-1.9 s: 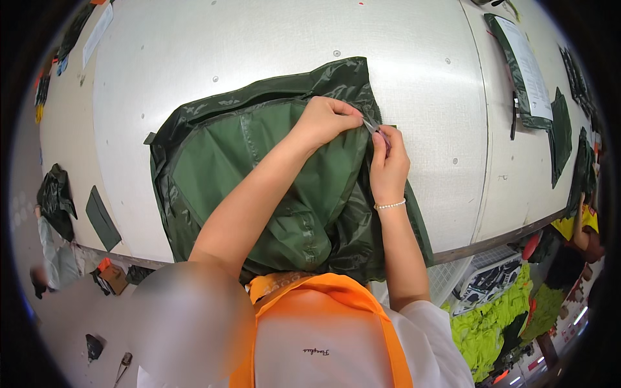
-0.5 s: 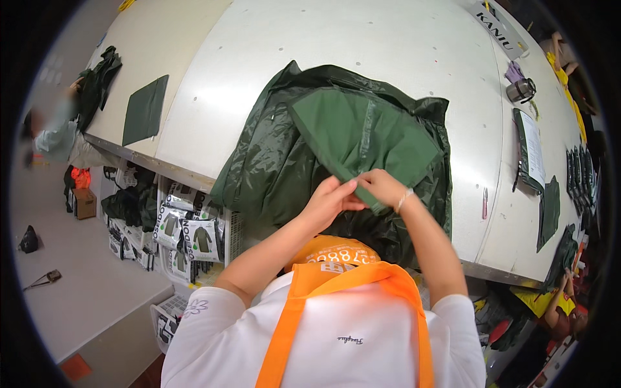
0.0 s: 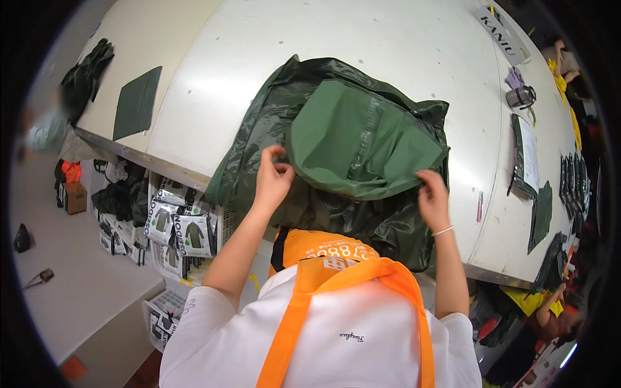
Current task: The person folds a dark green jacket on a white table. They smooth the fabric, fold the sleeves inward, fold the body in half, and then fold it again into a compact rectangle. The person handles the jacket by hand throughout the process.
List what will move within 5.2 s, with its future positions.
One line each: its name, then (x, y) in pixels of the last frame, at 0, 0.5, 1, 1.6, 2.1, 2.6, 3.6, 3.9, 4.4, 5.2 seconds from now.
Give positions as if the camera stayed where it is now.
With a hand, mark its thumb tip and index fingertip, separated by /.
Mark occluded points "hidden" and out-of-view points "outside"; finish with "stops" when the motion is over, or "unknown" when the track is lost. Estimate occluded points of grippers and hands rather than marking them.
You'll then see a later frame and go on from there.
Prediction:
dark green jacket: (340, 163) (354, 159) (341, 158) (345, 162) (346, 161) (347, 160) (364, 156) (367, 156) (372, 158) (364, 157)
pink thread snips: (480, 206) (480, 206) (480, 206) (480, 206) (480, 206) (480, 206) (480, 206) (480, 206) (480, 206) (414, 138)
left hand: (290, 167)/(282, 149) (278, 113)/(277, 103) (345, 192)/(346, 185) (285, 111)/(281, 110) (281, 82)/(278, 81) (314, 93)/(313, 88) (355, 121)/(358, 119) (352, 117)/(354, 117) (365, 122)/(359, 121) (357, 109)/(354, 106)
right hand: (423, 188)/(419, 174) (420, 178)/(422, 177) (425, 154)/(428, 158) (327, 216)/(329, 185) (333, 221)/(332, 193) (389, 154)/(384, 151) (359, 133)/(362, 127) (365, 131)/(368, 126) (390, 122)/(393, 119) (409, 140)/(410, 136)

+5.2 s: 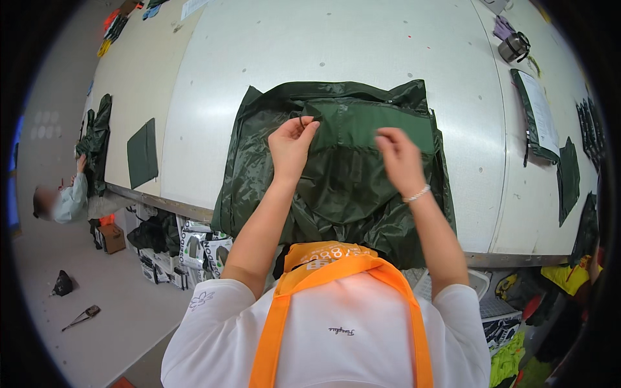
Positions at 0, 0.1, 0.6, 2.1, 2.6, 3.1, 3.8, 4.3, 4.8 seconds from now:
dark green jacket: (335, 170) (333, 169) (322, 165) (336, 163) (342, 174) (336, 170) stops
pink thread snips: (378, 139) (345, 129) (328, 128) (472, 188) stops
left hand: (315, 123)/(312, 120) (318, 125)/(316, 121) (314, 128)/(311, 123) (296, 154)/(290, 144) (295, 140)/(285, 129) (276, 150)/(256, 141) (348, 161)/(353, 149) (354, 142)/(353, 147) (333, 179)/(336, 169)
right hand: (383, 138)/(386, 133) (347, 134)/(349, 130) (336, 130)/(340, 129) (428, 170)/(435, 157) (340, 210)/(339, 187) (409, 158)/(417, 157) (348, 189)/(345, 169) (353, 177)/(358, 172) (344, 175)/(352, 166)

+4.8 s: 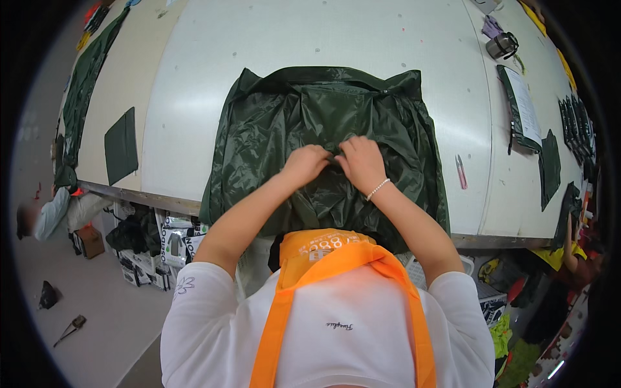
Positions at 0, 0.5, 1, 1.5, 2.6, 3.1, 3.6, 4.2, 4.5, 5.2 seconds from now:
dark green jacket: (327, 155) (324, 154) (327, 151) (328, 146) (328, 146) (328, 146) (330, 141) (329, 141) (333, 143) (339, 137)
left hand: (326, 164)/(329, 154) (331, 160)/(335, 145) (332, 138)/(334, 125) (329, 122)/(335, 107) (330, 92)/(330, 85) (323, 78)/(320, 68) (319, 64)/(323, 60) (359, 101)/(359, 75) (370, 94)/(370, 77) (374, 75)/(369, 76)
right hand: (339, 160)/(347, 150) (341, 143)/(344, 135) (343, 128)/(343, 124) (345, 108)/(345, 109) (343, 101)/(343, 95) (340, 102)/(343, 93) (344, 93)/(347, 93) (365, 84)/(366, 80) (392, 89)/(389, 80) (390, 82)/(392, 82)

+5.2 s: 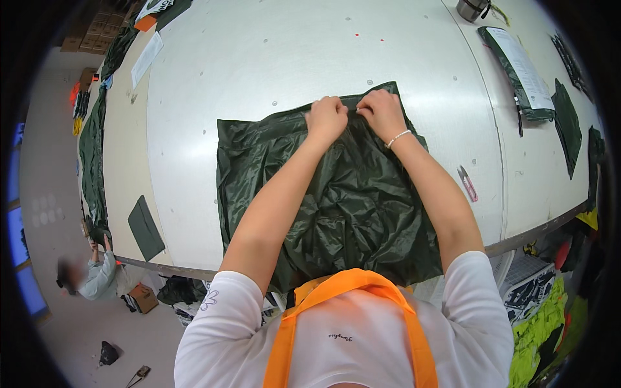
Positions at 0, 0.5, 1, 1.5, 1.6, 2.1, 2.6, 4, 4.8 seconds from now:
dark green jacket: (325, 189) (340, 192) (330, 206) (311, 248) (309, 250) (306, 260) (307, 263) (314, 276) (354, 210)
pink thread snips: (468, 183) (469, 178) (470, 172) (255, 226) (258, 226) (257, 256) (242, 266) (262, 292) (508, 169)
left hand: (342, 108)/(338, 110) (244, 147)/(221, 143) (252, 151)/(241, 147) (280, 210)/(268, 198) (275, 210)/(263, 201) (252, 212)/(252, 201) (262, 220)/(256, 208) (271, 238)/(262, 241) (328, 223)/(314, 202)
right hand: (361, 109)/(363, 108) (421, 123)/(425, 113) (465, 173)/(470, 168) (261, 198)/(258, 189) (262, 196)/(264, 189) (275, 214)/(281, 199) (268, 220)/(270, 210) (295, 244)/(298, 228) (500, 166)/(509, 161)

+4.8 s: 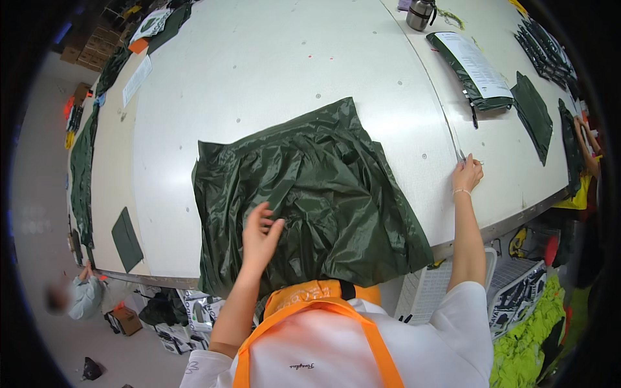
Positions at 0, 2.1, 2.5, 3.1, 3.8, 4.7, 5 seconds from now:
dark green jacket: (306, 209) hidden (172, 206) (244, 180) (254, 194) (263, 182) (257, 197)

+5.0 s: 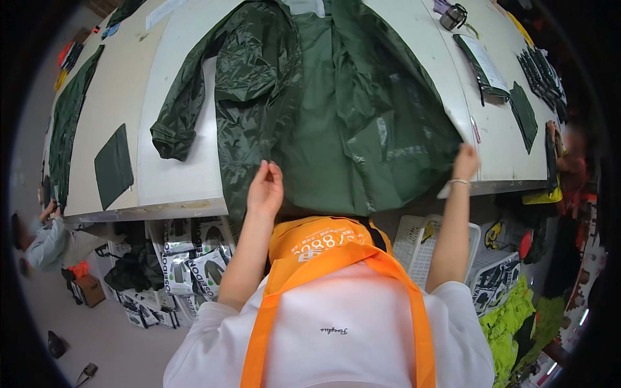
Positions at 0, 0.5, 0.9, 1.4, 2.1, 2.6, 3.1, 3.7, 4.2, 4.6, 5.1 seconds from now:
dark green jacket: (315, 107) (313, 112) (313, 116) (311, 108) (313, 101) (316, 112) (316, 114) (313, 115) (318, 117) stops
left hand: (266, 163)/(269, 164) (330, 164)/(333, 165) (338, 169)/(335, 167) (337, 173)/(336, 173) (330, 180)/(330, 184) (329, 178)/(331, 180) (332, 181)/(332, 183) (333, 183)/(334, 185) (336, 177)/(335, 182) stops
right hand: (458, 141)/(456, 145) (344, 168)/(346, 181) (346, 177)/(353, 176) (341, 185)/(342, 191) (338, 184)/(338, 188) (341, 182)/(340, 187) (340, 182)/(339, 186) (343, 181)/(344, 184) (339, 186)/(340, 191) (345, 183)/(346, 189) (344, 181)/(345, 186)

